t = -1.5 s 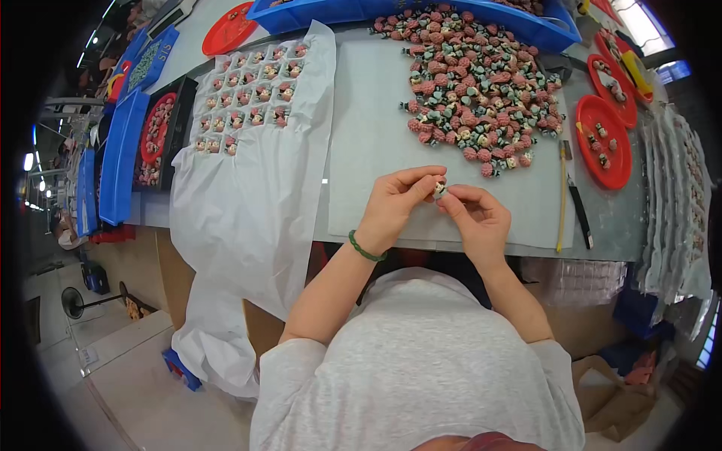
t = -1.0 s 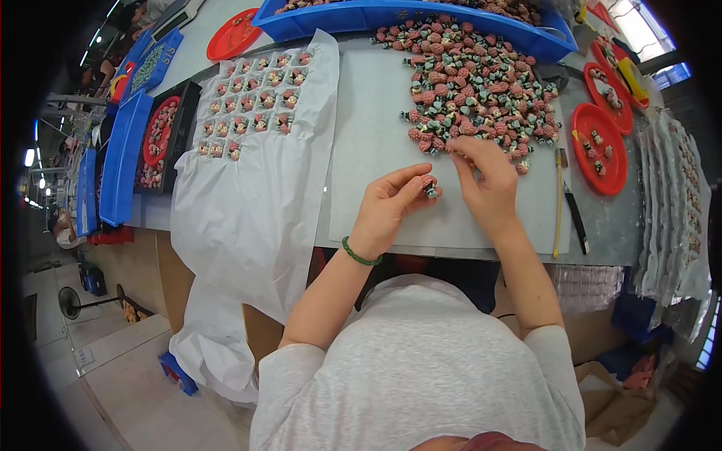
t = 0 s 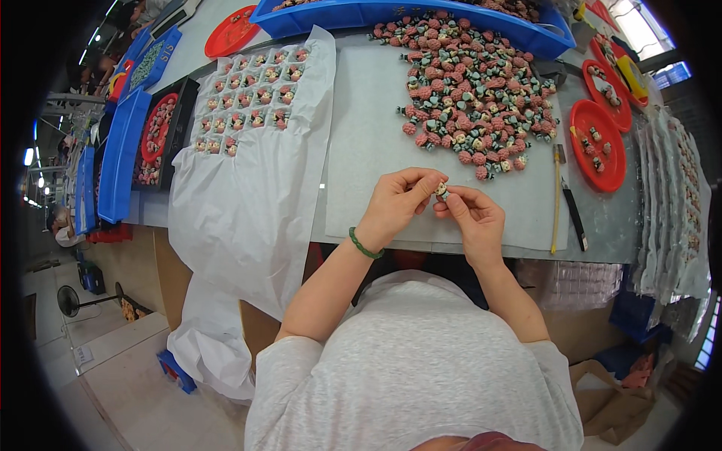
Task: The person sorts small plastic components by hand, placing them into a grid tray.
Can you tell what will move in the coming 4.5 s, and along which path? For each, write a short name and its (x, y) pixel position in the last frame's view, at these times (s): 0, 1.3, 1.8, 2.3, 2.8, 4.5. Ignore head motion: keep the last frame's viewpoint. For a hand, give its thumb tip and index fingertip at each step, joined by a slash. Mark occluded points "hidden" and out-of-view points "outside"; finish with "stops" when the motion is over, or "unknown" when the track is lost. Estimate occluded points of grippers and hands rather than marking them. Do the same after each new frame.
small pink-headed figurine: (441, 191) (424, 194) hidden hidden hidden (250, 132)
left hand: (437, 177)/(445, 182) (434, 202)/(434, 167) (258, 137)/(245, 122) (271, 142)/(244, 127) (290, 115)/(266, 93) (434, 185)/(446, 182)
right hand: (451, 196)/(445, 187) (453, 188)/(440, 186) (460, 183)/(445, 180) (459, 180)/(447, 178) (487, 144)/(486, 128) (451, 205)/(447, 196)

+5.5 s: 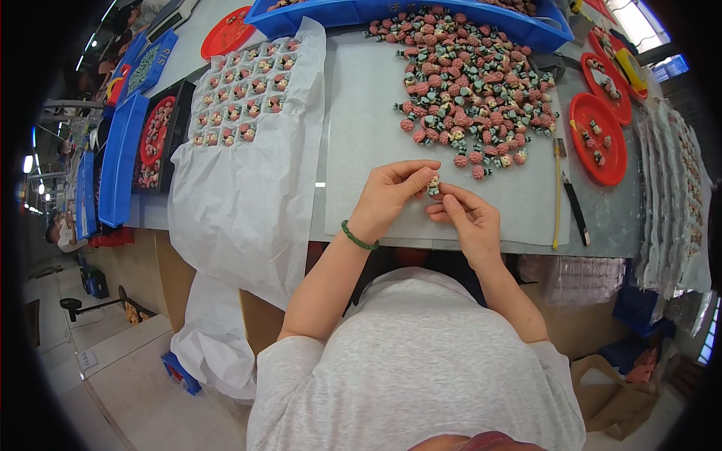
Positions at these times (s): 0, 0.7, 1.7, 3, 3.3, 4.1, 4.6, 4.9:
small pink-headed figurine: (433, 185) (438, 185) (410, 178) hidden hidden hidden hidden hidden
small pink-headed figurine: (460, 159) (460, 159) (441, 182) (437, 184) (358, 143) (298, 131) (268, 126) (268, 126)
small pink-headed figurine: hidden hidden hidden hidden hidden (481, 186) (445, 184) (439, 182)
left hand: (427, 173)/(437, 165) (430, 180)/(438, 166) (437, 175)/(438, 168) (440, 195)/(441, 167) (373, 152)/(365, 125) (289, 120)/(261, 104) (435, 172)/(446, 171) (432, 166)/(442, 165)
right hand: (448, 197)/(439, 186) (445, 202)/(454, 183) (454, 185)/(448, 177) (449, 188)/(449, 179) (462, 177)/(441, 177) (506, 194)/(513, 179) (453, 194)/(457, 176) (451, 190)/(448, 177)

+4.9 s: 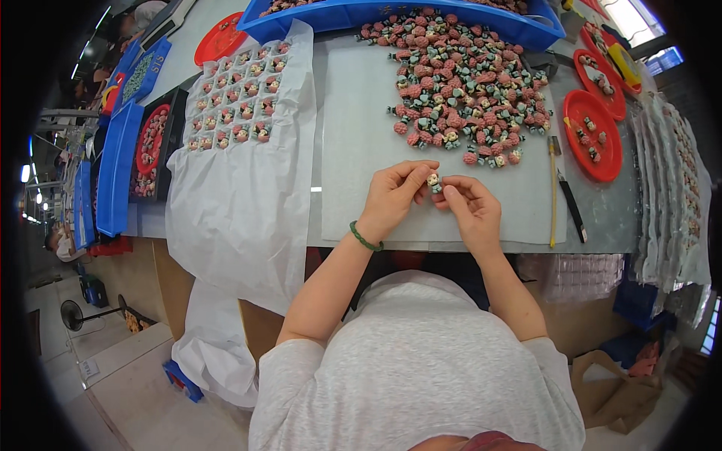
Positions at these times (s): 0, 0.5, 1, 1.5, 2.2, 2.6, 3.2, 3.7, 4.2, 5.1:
small pink-headed figurine: (434, 184) (437, 189) (438, 187) (437, 190) (437, 191) (438, 191) (348, 146) hidden hidden hidden
left hand: (426, 168)/(437, 167) (431, 178)/(441, 173) (432, 184)/(442, 170) (427, 179)/(440, 172) (430, 178)/(441, 180) (431, 177)/(443, 181) (325, 144)/(333, 132) (162, 169)/(159, 171) (284, 157)/(281, 134) (437, 184)/(443, 181)
right hand: (447, 192)/(443, 179) (441, 202)/(454, 178) (438, 203)/(452, 182) (444, 195)/(440, 185) (443, 201)/(440, 188) (445, 202)/(442, 187) (448, 201)/(445, 180) (442, 205)/(440, 191) (458, 182)/(454, 163) (455, 200)/(451, 188)

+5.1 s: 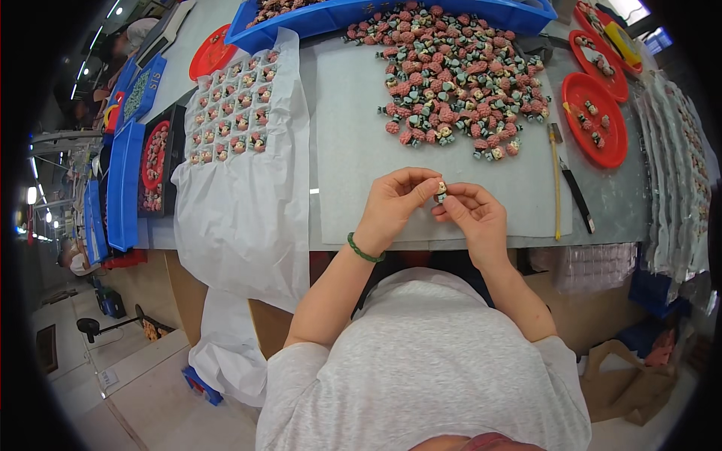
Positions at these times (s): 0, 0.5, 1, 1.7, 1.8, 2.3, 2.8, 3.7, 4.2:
small pink-headed figurine: (441, 191) (441, 191) (425, 187) (420, 188) (419, 188) (416, 189) hidden hidden hidden
small pink-headed figurine: hidden hidden hidden (434, 186) (435, 189) (433, 194) (423, 183) (190, 181) hidden
left hand: (431, 183)/(439, 178) (429, 188)/(440, 172) (417, 174)/(431, 165) (425, 170)/(440, 177) (427, 173)/(440, 180) (422, 195)/(436, 181) (427, 194)/(428, 169) (198, 182)/(189, 178) (203, 172)/(188, 180)
right hand: (451, 197)/(447, 184) (443, 207)/(456, 182) (488, 166)/(472, 144) (449, 198)/(442, 185) (446, 199)/(440, 187) (446, 204)/(450, 184) (442, 198)/(442, 180) (449, 183)/(439, 184) (439, 192)/(437, 184)

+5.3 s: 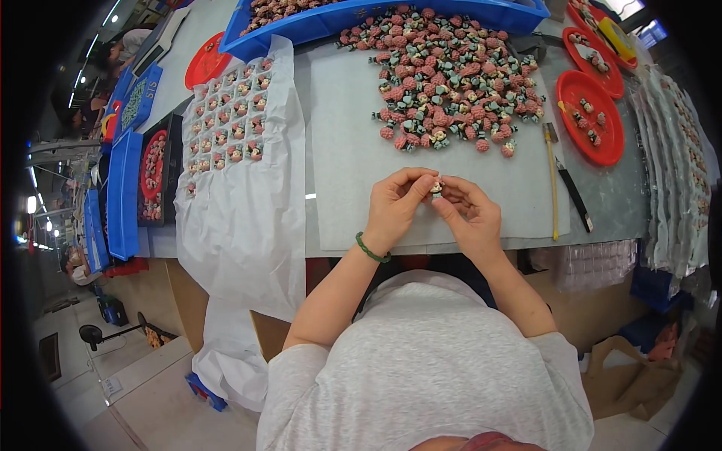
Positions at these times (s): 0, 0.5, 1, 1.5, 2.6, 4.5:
small pink-headed figurine: (435, 187) (435, 188) (430, 185) (417, 183) (415, 183) hidden
small pink-headed figurine: (508, 148) (508, 148) (509, 148) (442, 185) (432, 188) hidden
left hand: (430, 179)/(436, 175) (427, 184)/(434, 173) (420, 180)/(427, 164) (427, 180)/(438, 172) (420, 189)/(432, 172) (241, 176)/(212, 165)
right hand: (438, 203)/(442, 180) (441, 204)/(450, 183) (510, 158)/(514, 138) (436, 194)/(445, 176) (441, 201)/(448, 176) (409, 192)/(408, 176)

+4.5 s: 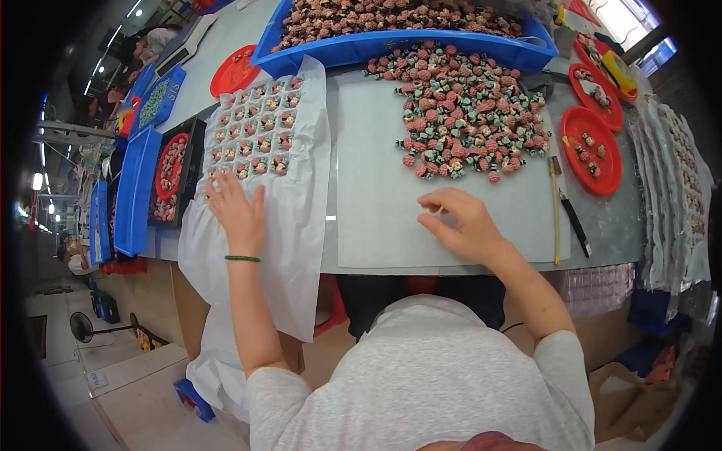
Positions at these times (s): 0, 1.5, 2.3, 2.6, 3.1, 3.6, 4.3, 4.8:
pile of pink-headed figurines: (470, 110) (462, 116) (459, 120) (463, 127) (458, 131) stops
small pink-headed figurine: hidden hidden hidden hidden (451, 213) (447, 223) (440, 226) (409, 214)
left hand: (260, 189)/(231, 174) (423, 53)/(414, 56) (438, 169)/(439, 144) (428, 191)/(412, 156) (410, 208)/(397, 174) (433, 218)/(442, 202) (429, 218)/(441, 209) (402, 202)/(414, 189)
right hand: (426, 217)/(426, 202) (432, 65)/(452, 58) (457, 185)/(450, 151) (454, 221)/(448, 179) (471, 222)/(467, 199) (458, 220)/(455, 199) (444, 240)/(457, 221) (444, 217)/(446, 203)

